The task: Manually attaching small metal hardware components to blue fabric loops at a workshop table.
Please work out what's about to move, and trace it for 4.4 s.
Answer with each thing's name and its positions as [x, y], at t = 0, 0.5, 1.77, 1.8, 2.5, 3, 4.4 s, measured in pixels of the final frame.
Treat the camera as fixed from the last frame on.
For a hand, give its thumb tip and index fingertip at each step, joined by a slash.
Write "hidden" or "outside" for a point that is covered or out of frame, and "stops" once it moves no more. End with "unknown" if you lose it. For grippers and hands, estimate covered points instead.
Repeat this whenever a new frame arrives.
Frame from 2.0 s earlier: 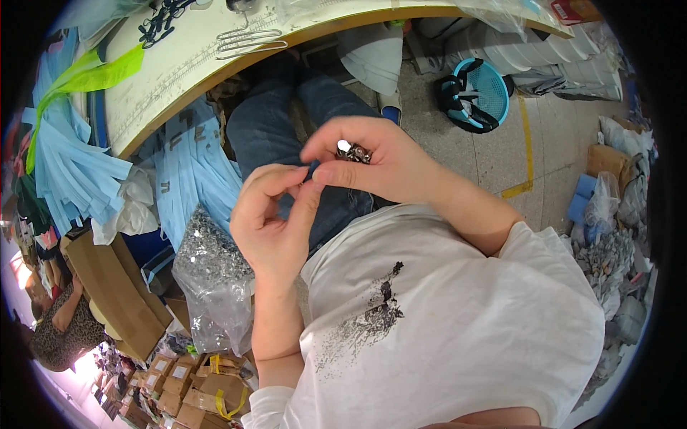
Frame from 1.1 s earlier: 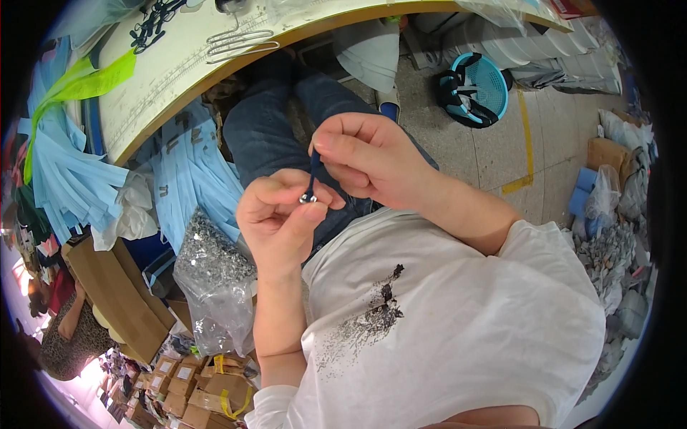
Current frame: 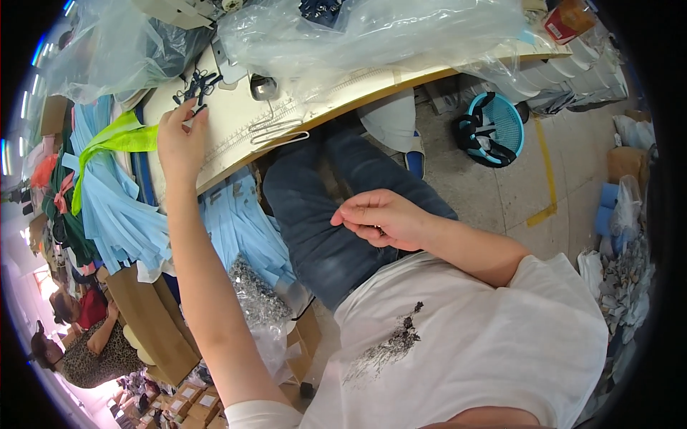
handful of metal zipper sliders: [380, 225] [392, 223] [369, 222] [369, 222] [377, 219] [377, 217] [369, 213]
navy blue pull loop: [199, 109] [128, 143] [334, 238] [335, 238] [328, 232] [333, 232] [333, 236]
silver zipper slider: hidden [350, 204] [336, 233] stops
left hand: [199, 109]/[190, 100] [138, 155]/[133, 143] [324, 246]/[324, 243] [323, 245]/[324, 243] [323, 239]/[319, 235] [327, 242]/[320, 236] [334, 242]/[319, 237]
right hand: [347, 207]/[338, 222] [359, 198]/[341, 206] [343, 242]/[338, 230] [343, 243]/[338, 230] [343, 239]/[339, 226] stops

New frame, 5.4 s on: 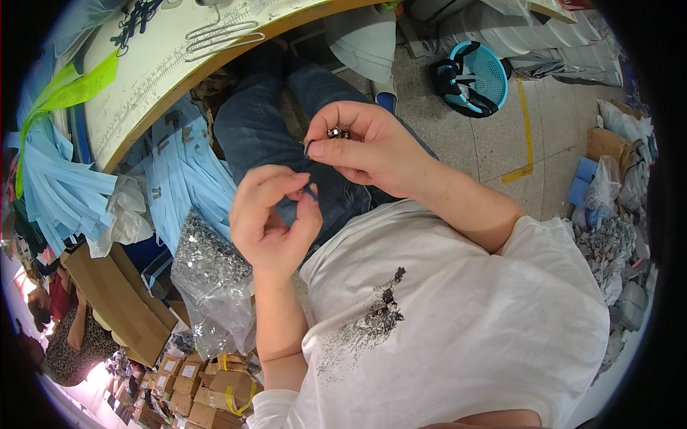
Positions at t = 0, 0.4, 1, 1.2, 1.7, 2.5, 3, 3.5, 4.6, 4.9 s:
handful of metal zipper sliders: [339, 133] [350, 147] [351, 152] [352, 144] [353, 141] [354, 138] [360, 151] hidden [351, 172] hidden
navy blue pull loop: [308, 156] [304, 176] [299, 176] [300, 171] [309, 148] [290, 128] hidden hidden hidden hidden
silver zipper slider: [297, 180] [294, 186] [293, 183] [292, 180] [292, 177] [273, 119] hidden hidden hidden hidden
left hand: [312, 192]/[298, 181] [312, 189]/[295, 172] [308, 188]/[291, 175] [307, 186]/[288, 166] [303, 186]/[289, 166] [268, 131]/[261, 102] unknown
right hand: [315, 149]/[314, 145] [320, 176]/[318, 165] [315, 178]/[313, 168] [315, 162]/[311, 161] [326, 114]/[319, 136] [331, 104]/[322, 121] [333, 119]/[321, 136] [326, 153]/[315, 167] stops

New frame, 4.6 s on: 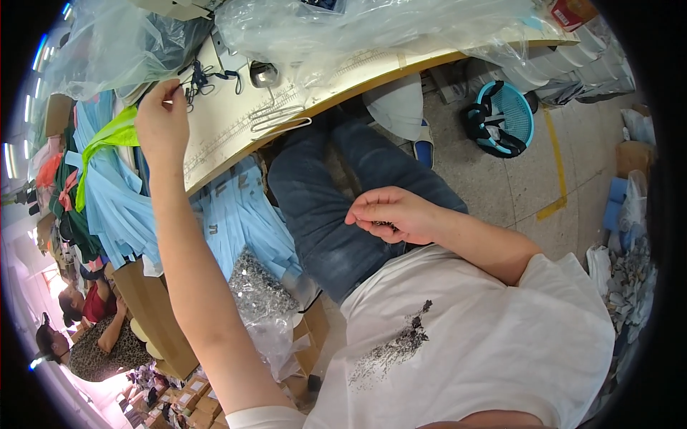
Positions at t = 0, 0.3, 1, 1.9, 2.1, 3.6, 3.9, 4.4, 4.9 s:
handful of metal zipper sliders: [384, 224] hidden hidden hidden hidden [386, 199] stops
navy blue pull loop: [177, 88] [167, 92] hidden [341, 216] [340, 215] [350, 211] [345, 210] [355, 209] [358, 206]
silver zipper slider: hidden hidden [365, 197] [348, 214] [346, 214] [348, 204] [345, 206] [351, 215] [358, 223]
left hand: [181, 90]/[177, 85] [159, 94]/[155, 92] [227, 191]/[222, 165] [339, 229]/[333, 217] [339, 229]/[333, 218] [344, 217]/[339, 216] [344, 218]/[341, 217] [354, 217]/[343, 207] [356, 226]/[348, 215]
right hand: [360, 211]/[353, 222] [361, 210]/[352, 221] [373, 187]/[354, 198] [356, 206]/[347, 214] [354, 206]/[347, 215] [355, 203]/[349, 203] [355, 208]/[350, 202] [357, 201]/[352, 202] [360, 188]/[358, 194]

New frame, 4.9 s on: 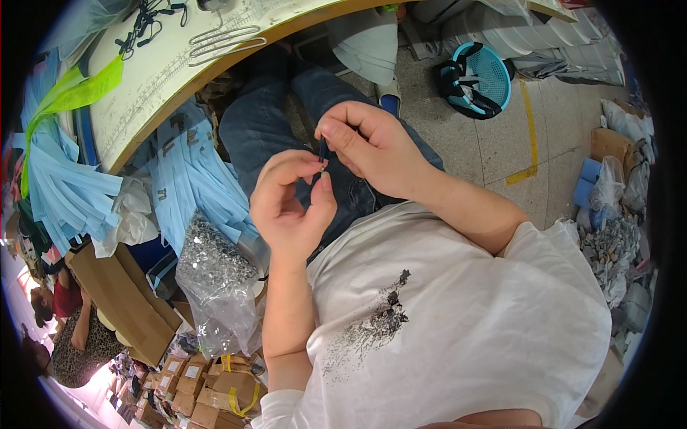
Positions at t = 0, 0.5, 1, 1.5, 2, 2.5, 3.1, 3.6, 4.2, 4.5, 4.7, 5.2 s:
handful of metal zipper sliders: [357, 140] [356, 141] [355, 142] [356, 144] [353, 144] [356, 137] hidden hidden hidden [368, 151] [360, 178] hidden
navy blue pull loop: [322, 150] [316, 159] [309, 159] [309, 160] [305, 154] [305, 155] [305, 149] [316, 145] [318, 148] [290, 125] hidden hidden
silver zipper slider: [322, 172] [302, 170] hidden hidden hidden [293, 165] [287, 170] [302, 164] [300, 174] [272, 117] hidden hidden
left hand: [320, 176]/[310, 161] [324, 175]/[306, 155] [301, 168]/[298, 152] [296, 165]/[300, 144] [291, 164]/[293, 153] [297, 167]/[288, 148] [269, 182]/[275, 150] [315, 172]/[294, 143] [310, 182]/[298, 157] [281, 120]/[262, 85] unknown
right hand: [326, 127]/[322, 137] [325, 140]/[318, 146] [323, 153]/[316, 154] [327, 158]/[323, 159] [317, 164]/[319, 157] [324, 147]/[321, 150] [328, 129]/[321, 135] [334, 126]/[327, 132] [336, 121]/[330, 130] [337, 125]/[337, 134] [337, 168]/[331, 168] [320, 167]/[323, 191]

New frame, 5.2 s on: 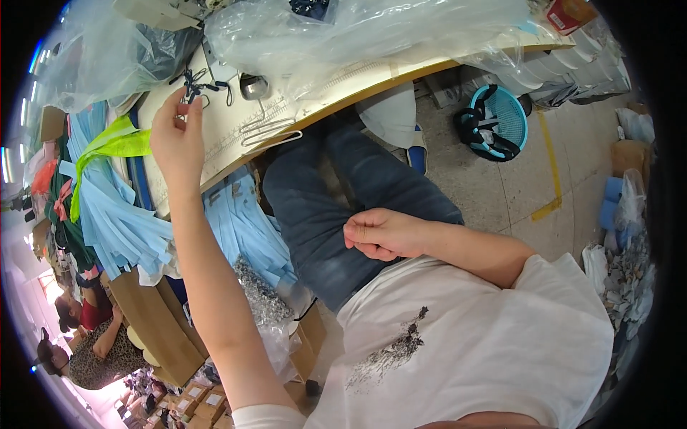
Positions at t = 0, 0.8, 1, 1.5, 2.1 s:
navy blue pull loop: [186, 99] [311, 231] [323, 237] [322, 245] [329, 239]
silver zipper slider: hidden [352, 218] [350, 227] [338, 237] [333, 238]
left hand: [192, 101]/[184, 94] [302, 239]/[302, 221] [317, 247]/[316, 232] [311, 251]/[314, 242] [320, 243]/[323, 238]
right hand: [349, 230]/[352, 248] [358, 202]/[342, 216] [353, 209]/[342, 225] [342, 226]/[328, 234] [340, 235]/[333, 231]

